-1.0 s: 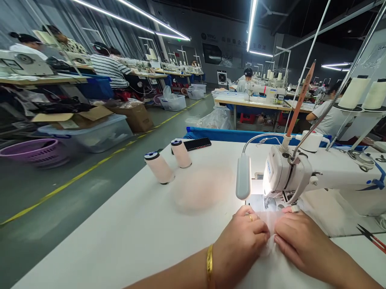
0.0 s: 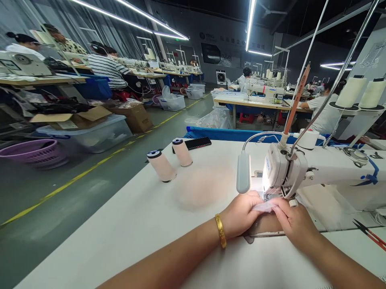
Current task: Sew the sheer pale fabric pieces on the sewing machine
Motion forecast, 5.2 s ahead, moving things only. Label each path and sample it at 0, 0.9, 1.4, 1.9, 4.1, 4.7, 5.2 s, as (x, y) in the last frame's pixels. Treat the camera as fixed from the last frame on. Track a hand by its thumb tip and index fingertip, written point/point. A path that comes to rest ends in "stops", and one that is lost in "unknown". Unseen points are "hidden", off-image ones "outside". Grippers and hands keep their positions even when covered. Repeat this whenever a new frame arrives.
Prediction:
sheer pale pink fabric piece: (267, 206) (269, 216) (268, 214) (267, 213) (266, 208) (268, 218) (268, 218)
left hand: (267, 206)/(268, 216) (258, 225)/(264, 235) (257, 224)/(263, 232) (256, 222)/(263, 228) (267, 239)/(262, 228) (262, 223)/(263, 220) (262, 222)/(264, 220)
right hand: (277, 205)/(269, 210) (273, 228)/(277, 239) (276, 227)/(278, 235) (276, 221)/(270, 225) (260, 217)/(248, 210) (281, 222)/(270, 226) (282, 218)/(268, 223)

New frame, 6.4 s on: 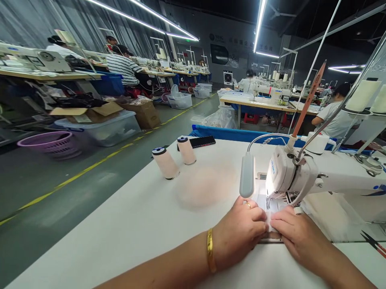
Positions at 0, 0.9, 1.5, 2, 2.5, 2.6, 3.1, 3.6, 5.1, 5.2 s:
sheer pale pink fabric piece: (270, 217) (267, 210) (263, 206) (248, 231) (255, 235) (259, 233) (262, 232) (267, 227) stops
left hand: (262, 228)/(268, 233) (264, 213)/(265, 221) (260, 217)/(255, 215) (248, 216)/(248, 217) (247, 221)/(248, 225) (251, 223)/(251, 222) (269, 231)/(258, 229) (268, 222)/(259, 230) (269, 227)/(270, 226) (269, 226)/(267, 227)
right hand: (283, 227)/(271, 233) (286, 220)/(269, 214) (285, 218)/(269, 210) (255, 254)/(241, 242) (269, 253)/(259, 258) (274, 246)/(266, 250) (269, 238)/(279, 244) (272, 222)/(270, 225) (274, 222)/(276, 234) (274, 221)/(275, 233)

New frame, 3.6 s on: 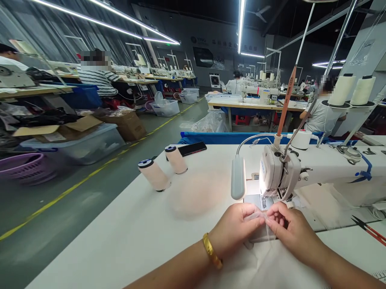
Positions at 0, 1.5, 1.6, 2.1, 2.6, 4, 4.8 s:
left hand: (264, 221)/(256, 230) (265, 225)/(267, 224) (265, 224)/(263, 225) (264, 228)/(257, 229) (268, 225)/(265, 228) (258, 213)/(262, 218) (254, 223)/(259, 228)
right hand: (268, 220)/(267, 223) (270, 220)/(273, 231) (270, 219)/(272, 230) (271, 219)/(273, 230) (271, 219)/(273, 230) (275, 212)/(266, 214) (275, 214)/(267, 217)

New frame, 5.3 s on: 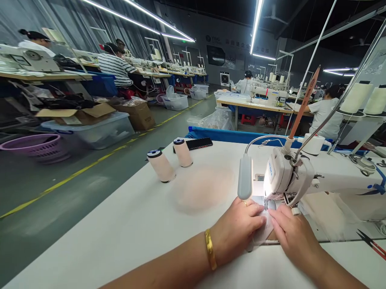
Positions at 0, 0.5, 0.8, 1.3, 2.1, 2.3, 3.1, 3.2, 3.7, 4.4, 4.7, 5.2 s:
sheer pale pink fabric piece: (265, 225) (265, 223) (263, 219) (265, 210) (266, 220) (266, 219) (266, 214) (266, 213) (265, 211) (269, 217) (266, 222) (269, 221)
left hand: (258, 226)/(260, 230) (264, 238)/(260, 231) (251, 234)/(254, 238) (257, 215)/(262, 220) (257, 234)/(257, 239) (258, 228)/(262, 232) (260, 219)/(259, 228) (260, 218)/(260, 226) (260, 214)/(260, 222) (259, 215)/(252, 219) (266, 240)/(262, 233) (264, 240)/(268, 229)
right hand: (278, 217)/(269, 216) (277, 224)/(266, 222) (274, 225)/(270, 236) (275, 214)/(272, 217) (278, 227)/(280, 241) (279, 224)/(279, 238) (278, 220)/(268, 224) (278, 220)/(268, 222) (278, 217)/(267, 215) (285, 213)/(281, 215) (286, 223)/(274, 224) (284, 227)/(274, 231)

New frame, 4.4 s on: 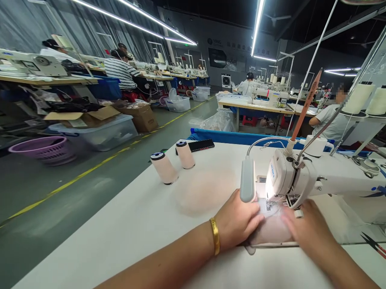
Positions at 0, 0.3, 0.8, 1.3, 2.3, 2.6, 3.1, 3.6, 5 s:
sheer pale pink fabric piece: (271, 218) (269, 223) (272, 222) (271, 222) (268, 215) (269, 213) (265, 204) (256, 203) hidden
left hand: (261, 217)/(254, 221) (269, 242)/(265, 235) (267, 242)/(270, 231) (265, 240)/(267, 234) (263, 227)/(266, 227) (262, 226)/(266, 227) (261, 196)/(260, 198) (261, 175)/(259, 175) (173, 187)/(176, 197)
right hand: (287, 215)/(283, 217) (289, 225)/(277, 226) (286, 229)/(276, 233) (287, 229)/(275, 234) (288, 226)/(271, 223) (286, 226)/(272, 228) (286, 220)/(270, 208) (285, 222)/(269, 220) (184, 212)/(202, 219)

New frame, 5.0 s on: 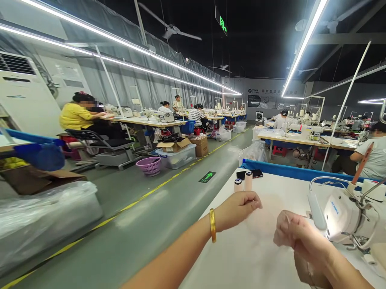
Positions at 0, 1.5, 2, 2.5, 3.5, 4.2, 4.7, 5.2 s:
sheer pale pink fabric piece: (267, 218) (280, 210) stops
sheer pale pink fabric piece: hidden hidden outside outside outside (340, 279) (338, 277) (340, 276)
left hand: (261, 202)/(259, 211) (273, 210)/(272, 194) unknown
right hand: (279, 219)/(283, 230) (305, 258)/(302, 244) outside outside (358, 281)/outside (334, 263)/(337, 266) (337, 262)/(342, 273) (337, 262)/(339, 270)

